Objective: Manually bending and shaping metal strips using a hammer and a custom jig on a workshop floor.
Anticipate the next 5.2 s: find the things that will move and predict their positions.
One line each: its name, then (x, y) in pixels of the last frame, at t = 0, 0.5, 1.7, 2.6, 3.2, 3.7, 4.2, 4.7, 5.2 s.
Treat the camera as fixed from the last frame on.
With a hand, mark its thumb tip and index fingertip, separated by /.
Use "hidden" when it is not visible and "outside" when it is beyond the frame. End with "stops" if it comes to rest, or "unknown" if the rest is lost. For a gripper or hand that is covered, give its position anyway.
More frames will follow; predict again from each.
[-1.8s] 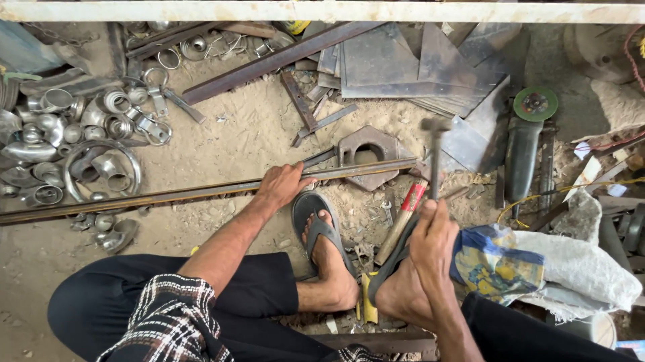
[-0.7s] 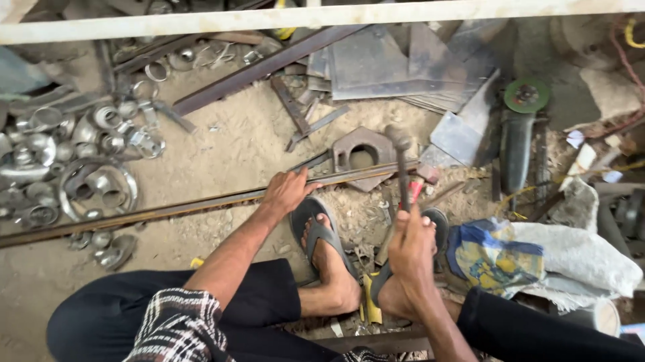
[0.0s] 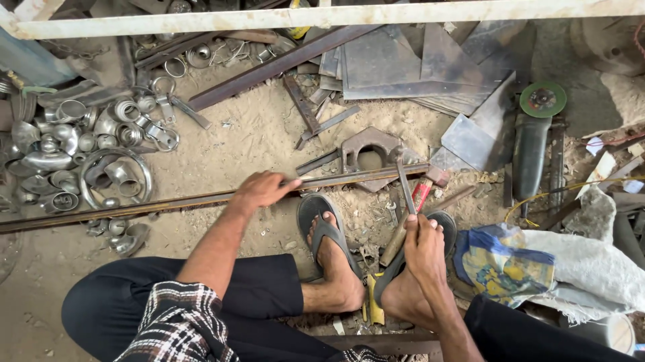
long rusty metal strip: (207, 199) (226, 197) (246, 205) (314, 192) (298, 189) (279, 167) (279, 168) (301, 162) (317, 163)
metal-handled hammer: (405, 188) (422, 181) (417, 191) (430, 188) (422, 191) (431, 186) (437, 189) (438, 180) (458, 171)
left hand: (302, 184)/(288, 182) (318, 181)/(294, 192) (339, 191)/(315, 187) (331, 190)/(306, 194) (320, 185)/(293, 195) (320, 172)/(294, 173) (342, 164)/(317, 167) (360, 160)/(329, 167) (307, 173)/(299, 153)
right hand: (411, 218)/(411, 227) (426, 210)/(423, 221) (419, 218)/(423, 220) (421, 220)/(425, 225) (419, 217)/(424, 224) (432, 214)/(427, 224) (436, 214)/(434, 223) (439, 214)/(435, 221) (443, 203)/(445, 200)

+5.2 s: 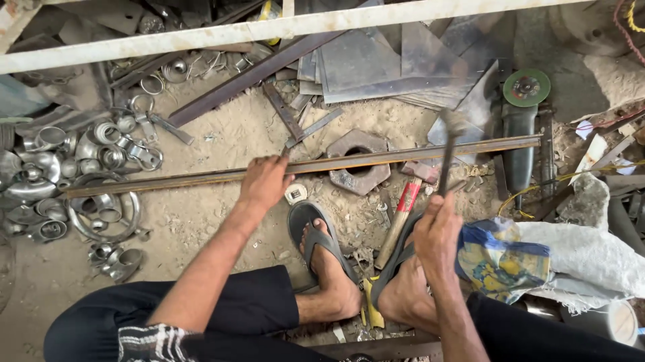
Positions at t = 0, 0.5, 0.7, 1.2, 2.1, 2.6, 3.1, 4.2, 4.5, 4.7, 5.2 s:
long rusty metal strip: (304, 167) (305, 168) (296, 170) (299, 169) (307, 170) (305, 167) (306, 169) (302, 165) (316, 162) (310, 168) (317, 168)
metal-handled hammer: (446, 166) (434, 170) (409, 180) (403, 182) (392, 182) (386, 178) (394, 177) (398, 185) (410, 183) (419, 186) (423, 226)
left hand: (295, 178)/(285, 158) (289, 178)/(283, 169) (288, 178)/(283, 169) (287, 177)/(282, 166) (284, 177)/(280, 167) (285, 177)/(280, 166) (286, 176)/(280, 168) (286, 173)/(281, 157) (286, 174)/(282, 156) (289, 172)/(275, 147) (291, 131)/(283, 135)
right hand: (433, 200)/(435, 196) (421, 204)/(419, 209) (413, 203)/(416, 204) (407, 210)/(412, 211) (398, 208)/(404, 207) (390, 211)/(396, 210) (397, 206)/(402, 206) (392, 214)/(404, 214) (401, 208)/(408, 207) (409, 210)/(412, 212) (427, 241)/(433, 236)

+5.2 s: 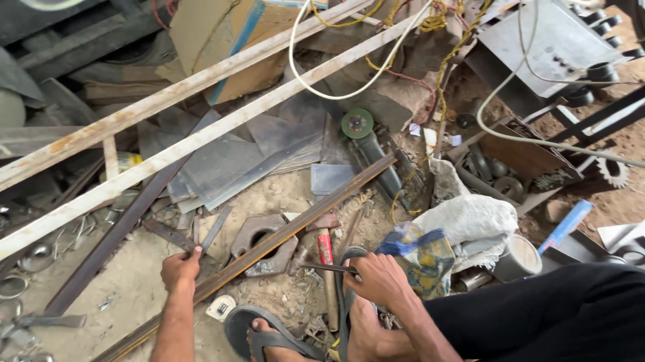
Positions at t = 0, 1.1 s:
metal-handled hammer: (329, 267) (287, 309)
left hand: (198, 246)/(193, 253) (198, 254)/(174, 261)
right hand: (348, 275)/(352, 268) outside

